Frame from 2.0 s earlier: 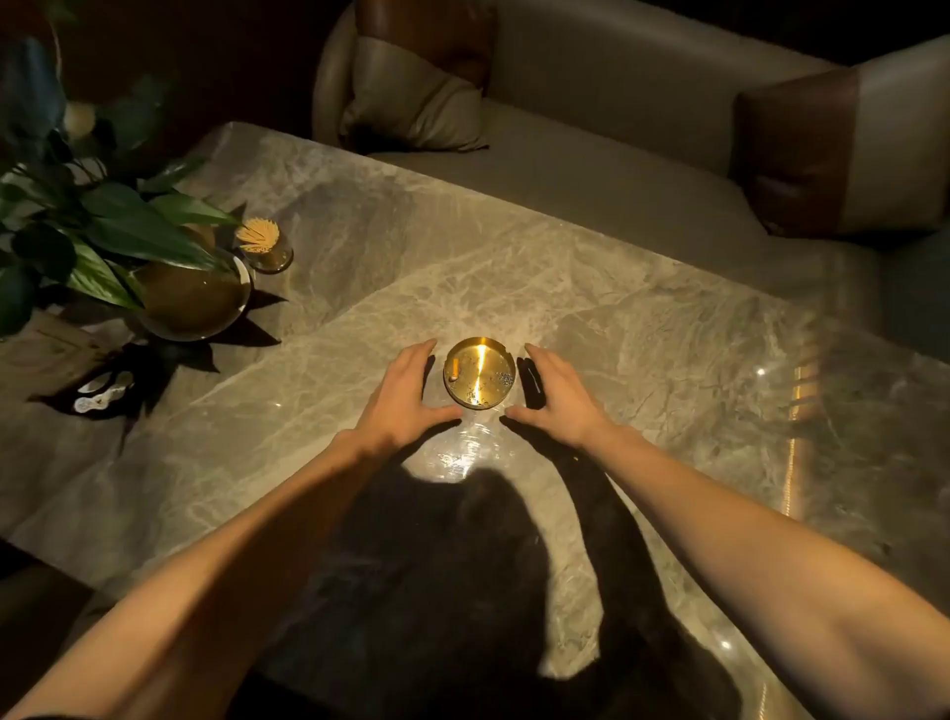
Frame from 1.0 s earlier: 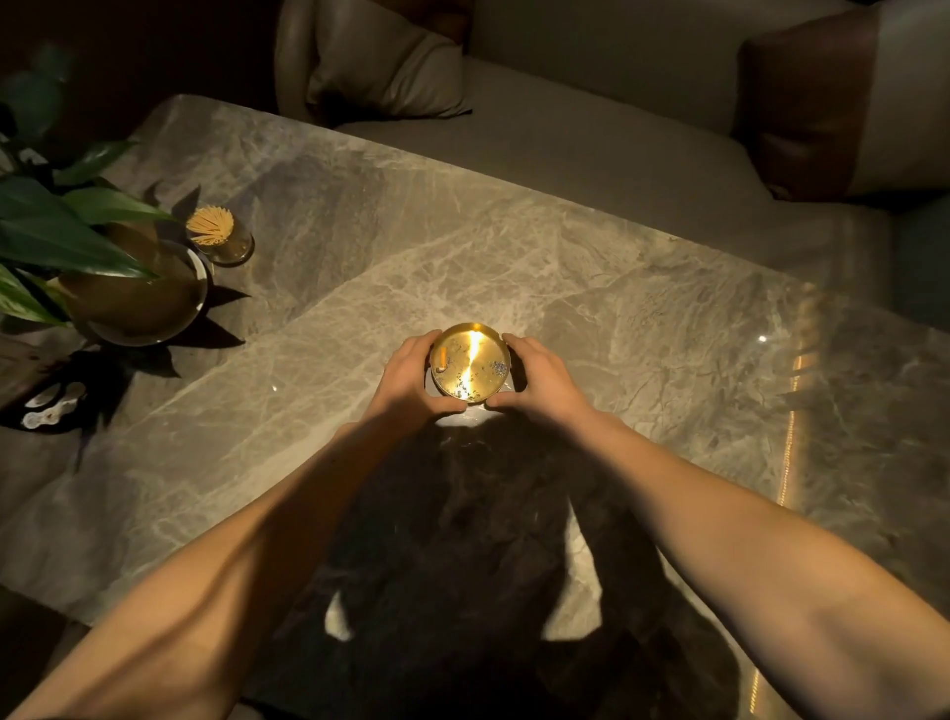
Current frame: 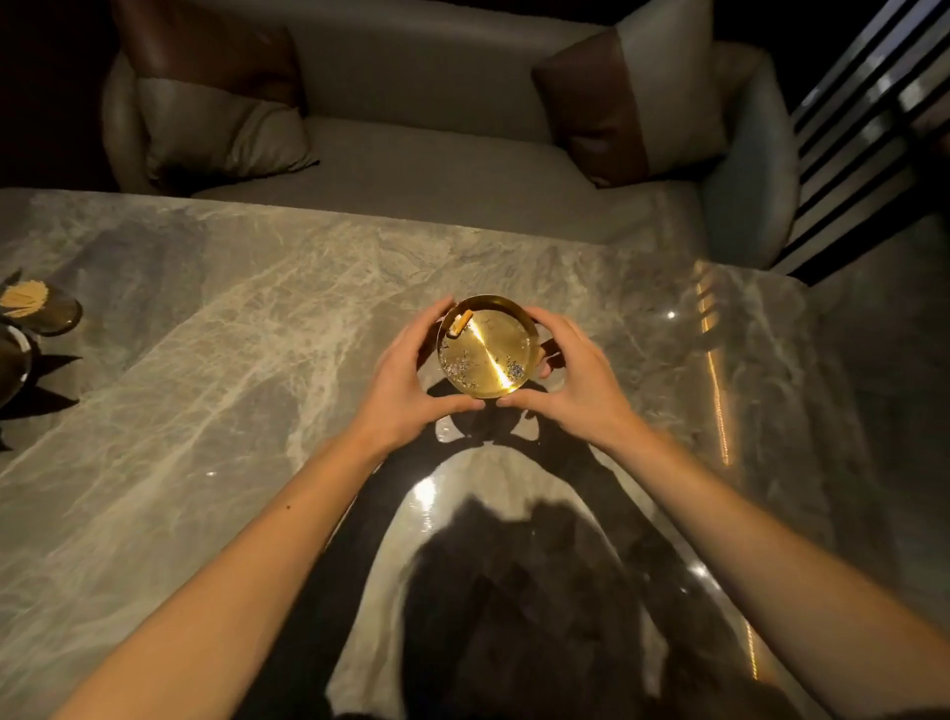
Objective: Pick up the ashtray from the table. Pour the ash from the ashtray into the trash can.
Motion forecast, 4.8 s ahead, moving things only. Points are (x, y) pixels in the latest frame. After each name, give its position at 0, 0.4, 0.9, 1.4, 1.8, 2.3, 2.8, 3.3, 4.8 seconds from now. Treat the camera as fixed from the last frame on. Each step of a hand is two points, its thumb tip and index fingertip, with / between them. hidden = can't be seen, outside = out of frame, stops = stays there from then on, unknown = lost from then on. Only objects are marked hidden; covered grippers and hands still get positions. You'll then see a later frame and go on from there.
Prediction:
round gold metal ashtray: (488, 346) (682, 333) (843, 363) (819, 368) (900, 388) outside outside outside (835, 497)
left hand: (488, 404)/(456, 304) (676, 387)/(645, 287) (840, 417)/(802, 317) (799, 421)/(783, 327) (902, 440)/(867, 351) outside outside outside (853, 519)/(814, 486)
right hand: (496, 400)/(518, 309) (670, 391)/(715, 300) (827, 418)/(870, 330) (811, 420)/(852, 347) (891, 440)/(915, 368) outside outside outside (853, 524)/(832, 495)

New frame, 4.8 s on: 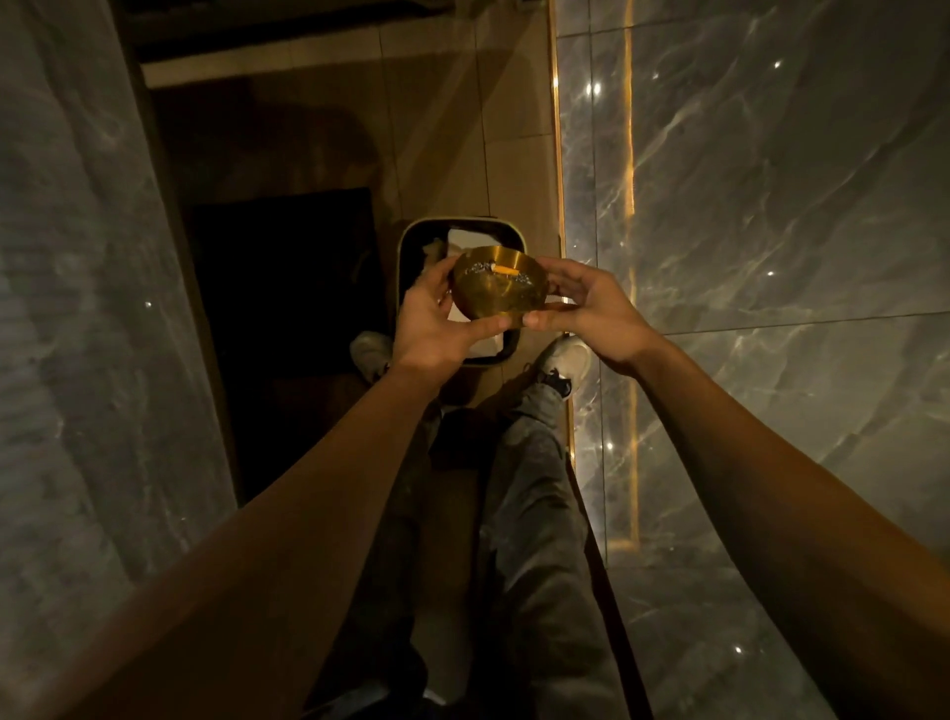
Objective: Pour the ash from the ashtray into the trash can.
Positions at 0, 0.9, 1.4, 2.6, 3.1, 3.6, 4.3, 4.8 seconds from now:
round gold metal ashtray: (497, 285) (484, 322) (480, 316) (475, 308) (471, 306) (476, 302) (487, 295) (479, 291)
left hand: (506, 327)/(470, 266) (483, 341)/(471, 318) (472, 323)/(469, 313) (450, 297)/(447, 303) (473, 324)/(446, 297) (490, 333)/(448, 278) (496, 327)/(465, 264) (501, 318)/(472, 264)
right hand: (526, 328)/(530, 271) (503, 334)/(505, 316) (487, 316)/(506, 306) (495, 319)/(499, 299) (490, 311)/(485, 297) (491, 306)/(494, 285) (496, 297)/(505, 269) (487, 280)/(494, 245)

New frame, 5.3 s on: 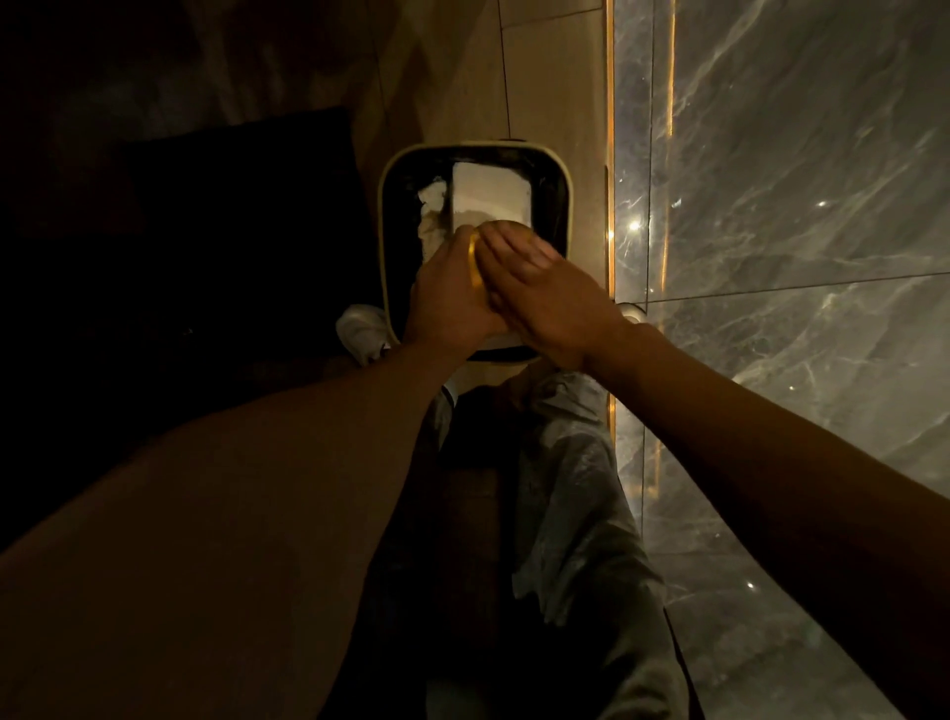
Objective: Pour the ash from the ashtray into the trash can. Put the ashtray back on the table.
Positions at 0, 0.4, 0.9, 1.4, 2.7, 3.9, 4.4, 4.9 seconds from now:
round gold metal ashtray: (490, 269) (484, 289) (497, 282) (490, 280) (520, 272) hidden hidden hidden
left hand: (530, 304)/(488, 239) (526, 330)/(474, 250) (527, 327)/(486, 254) (528, 325)/(484, 255) (557, 319)/(484, 251) unknown
right hand: (492, 282)/(483, 224) (496, 276)/(486, 215) (489, 306)/(477, 248) (504, 260)/(501, 193) (565, 246)/(548, 221) unknown

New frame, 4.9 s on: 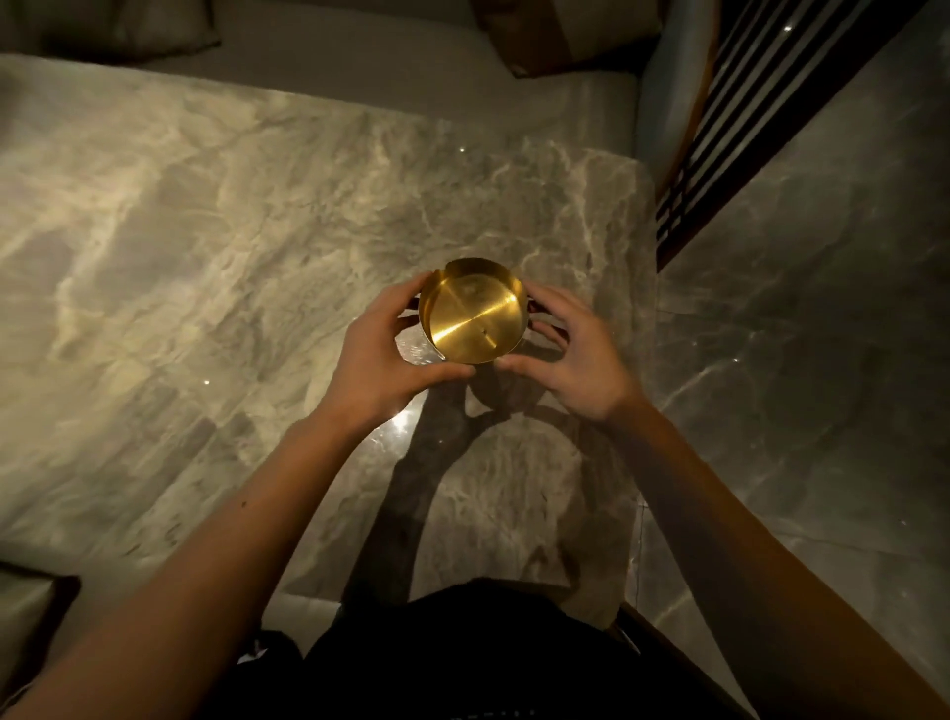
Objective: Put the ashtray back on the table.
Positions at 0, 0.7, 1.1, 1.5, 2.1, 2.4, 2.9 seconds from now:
round gold metal ashtray: (473, 310) (168, 276) (48, 270) outside outside outside outside
left hand: (477, 373)/(439, 273) (152, 326)/(136, 247) (43, 327)/(15, 244) outside outside outside outside
right hand: (495, 367)/(514, 283) (188, 327)/(214, 262) (69, 318)/(90, 247) outside outside outside outside

